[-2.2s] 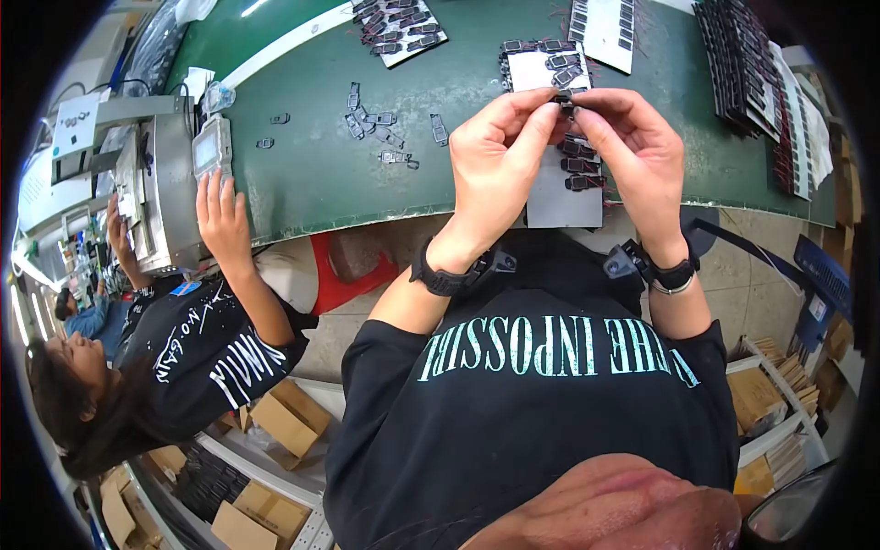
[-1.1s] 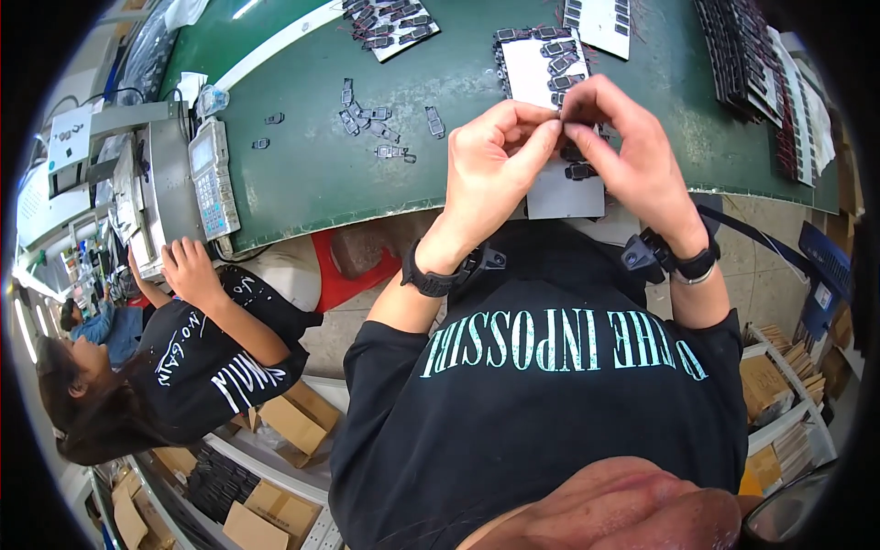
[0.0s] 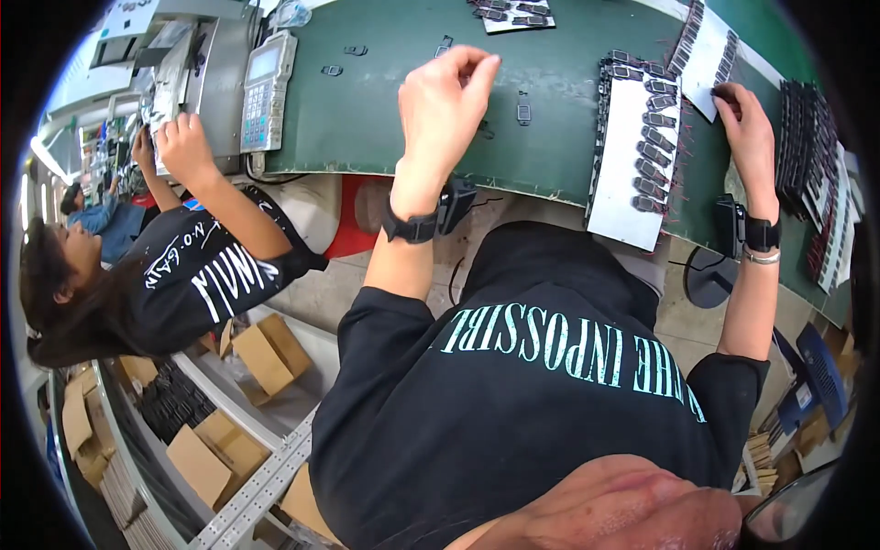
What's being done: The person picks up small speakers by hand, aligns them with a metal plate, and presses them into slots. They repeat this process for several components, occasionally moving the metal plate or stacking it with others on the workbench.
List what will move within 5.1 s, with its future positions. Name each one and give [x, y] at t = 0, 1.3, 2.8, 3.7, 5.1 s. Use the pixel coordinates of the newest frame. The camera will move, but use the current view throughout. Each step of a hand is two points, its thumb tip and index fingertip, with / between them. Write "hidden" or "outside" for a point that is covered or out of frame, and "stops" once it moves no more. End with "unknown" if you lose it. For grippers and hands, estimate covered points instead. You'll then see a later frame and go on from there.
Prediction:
black plastic speaker housing: [524, 107] [646, 126] [649, 135] [647, 149] [626, 90]
small wired speaker: hidden [662, 126] [661, 135] [656, 149] [637, 91]
left hand: [502, 65]/[486, 65] [642, 129]/[650, 116] [645, 138]/[659, 120] [644, 144]/[658, 133] [621, 81]/[613, 75]
right hand: [721, 98]/[722, 87] [675, 139]/[671, 125] [673, 137]/[665, 132] [662, 155]/[664, 144] [740, 105]/[739, 90]

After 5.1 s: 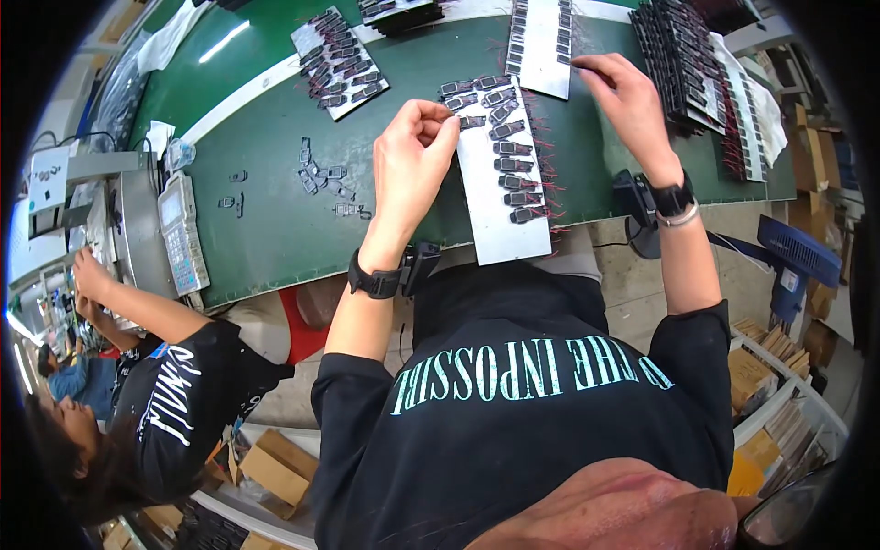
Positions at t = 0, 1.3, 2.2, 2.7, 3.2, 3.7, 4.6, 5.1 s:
black plastic speaker housing: [349, 209] [423, 176] [502, 144] [503, 154] [502, 160] [504, 166] [471, 133] [480, 124]
small wired speaker: hidden [581, 139] [555, 131] [513, 151] [504, 160] [505, 168] [474, 135] [484, 124]
left hand: [455, 121]/[448, 117] [409, 180]/[405, 165] [489, 160]/[488, 131] [492, 169]/[491, 139] [494, 175]/[496, 146] [495, 179]/[499, 158] [464, 142]/[457, 121] [473, 139]/[472, 119]
right hand: [590, 73]/[585, 58] [595, 144]/[569, 123] [568, 138]/[550, 129] [530, 159]/[519, 140] [519, 160]/[510, 147] [515, 166]/[504, 137] [583, 94]/[574, 82] [596, 62]/[590, 50]

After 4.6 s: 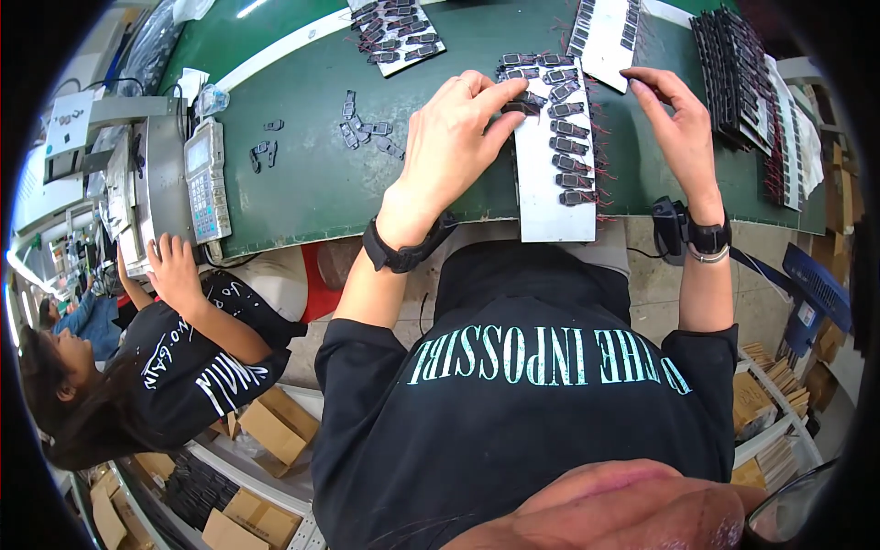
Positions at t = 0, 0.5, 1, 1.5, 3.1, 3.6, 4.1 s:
small wired speaker: hidden hidden [627, 43] [635, 55] [568, 135] [571, 147] [562, 146]
left hand: [516, 117]/[511, 94] [525, 115]/[527, 94] [517, 115]/[522, 102] [402, 136]/[409, 123] [552, 141]/[561, 128] [555, 149]/[563, 135] [545, 145]/[553, 136]
right hand: [638, 87]/[629, 73] [650, 58]/[644, 45] [631, 50]/[630, 38] [638, 60]/[637, 47] [583, 148]/[577, 138] stops

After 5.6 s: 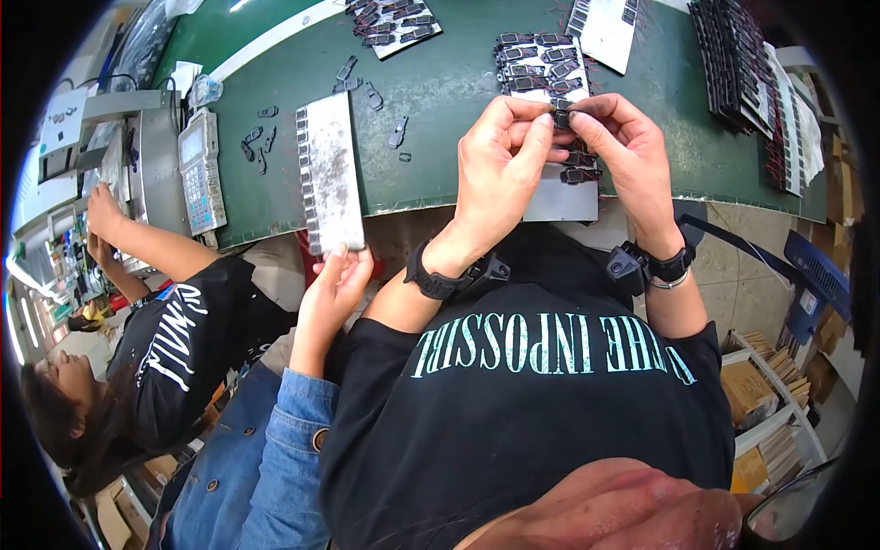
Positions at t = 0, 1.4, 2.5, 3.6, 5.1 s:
black plastic speaker housing: [561, 120] [563, 121] [557, 143] [519, 96] hidden
small wired speaker: [564, 120] [559, 122] [548, 144] hidden hidden
left hand: [544, 118]/[548, 113] [541, 122]/[545, 118] [538, 154]/[529, 147] [512, 112]/[496, 107] [445, 176]/[430, 153]
right hand: [576, 122]/[568, 111] [570, 134]/[571, 119] [568, 154]/[563, 131] [568, 114]/[529, 92] [572, 117]/[533, 97]

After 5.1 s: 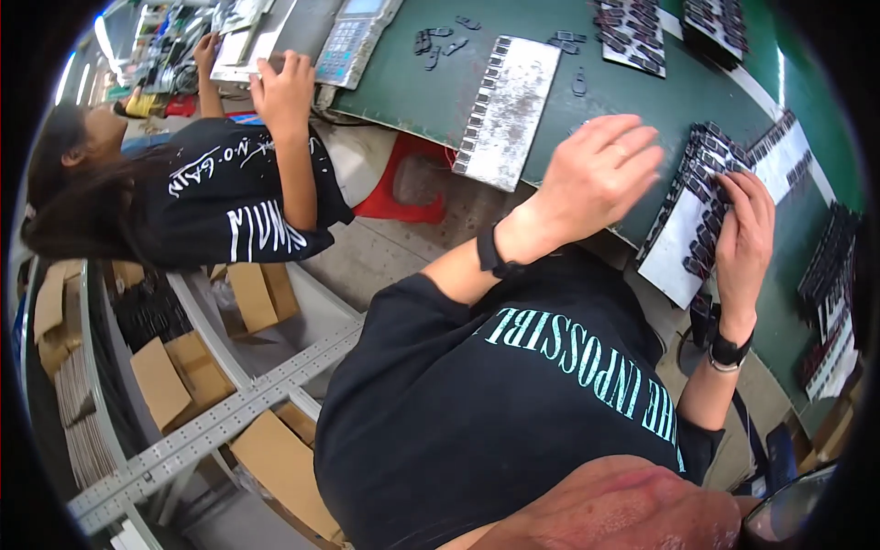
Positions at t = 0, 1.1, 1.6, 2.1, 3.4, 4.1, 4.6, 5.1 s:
metal plate with a row of speakers: [507, 113] [709, 147] [832, 254] [785, 269] [800, 230] stops
left hand: [648, 181]/[655, 158] [649, 162]/[692, 169] [675, 109]/[707, 97] [662, 116]/[681, 104] [388, 169]/[404, 62] [573, 59]/[587, 43] [576, 65]/[588, 60] [688, 87]/[691, 90]
right hand: [741, 210]/[730, 178] [812, 212]/[786, 175] [821, 323]/[822, 295] [769, 334]/[758, 313] [805, 144]/[807, 151] [809, 143]/[812, 149] [820, 146]/[827, 147] [767, 198]/[756, 175]

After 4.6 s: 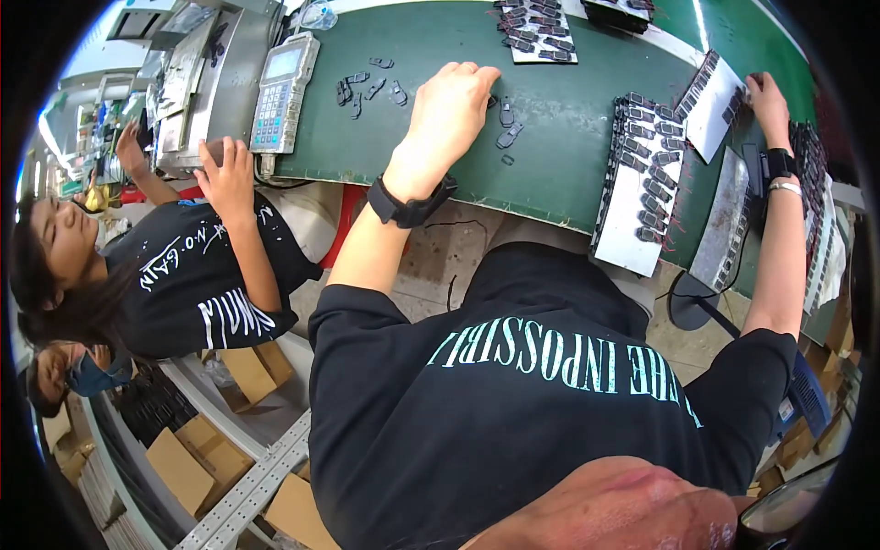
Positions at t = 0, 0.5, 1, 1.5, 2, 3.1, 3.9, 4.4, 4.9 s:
black plastic speaker housing: hidden [615, 98] [627, 118] [658, 123] [668, 146] [656, 169] [636, 169] [655, 164] [636, 173]
small wired speaker: hidden [687, 158] [681, 154] [689, 158] [676, 161] [659, 170] [640, 171] [659, 167] [641, 175]
left hand: [483, 89]/[493, 80] [594, 81]/[598, 81] [610, 95]/[611, 92] [654, 124]/[657, 103] [658, 152]/[662, 126] [649, 178]/[648, 158] [623, 163]/[616, 159] [636, 159]/[629, 152] [526, 125]/[519, 120]
right hand: [749, 76]/[757, 74] [701, 161]/[685, 142] [692, 156]/[676, 142] [696, 163]/[682, 148] [686, 162]/[674, 151] [667, 172]/[663, 158] [701, 196]/[697, 178] [758, 119]/[758, 110] [745, 87]/[747, 84]

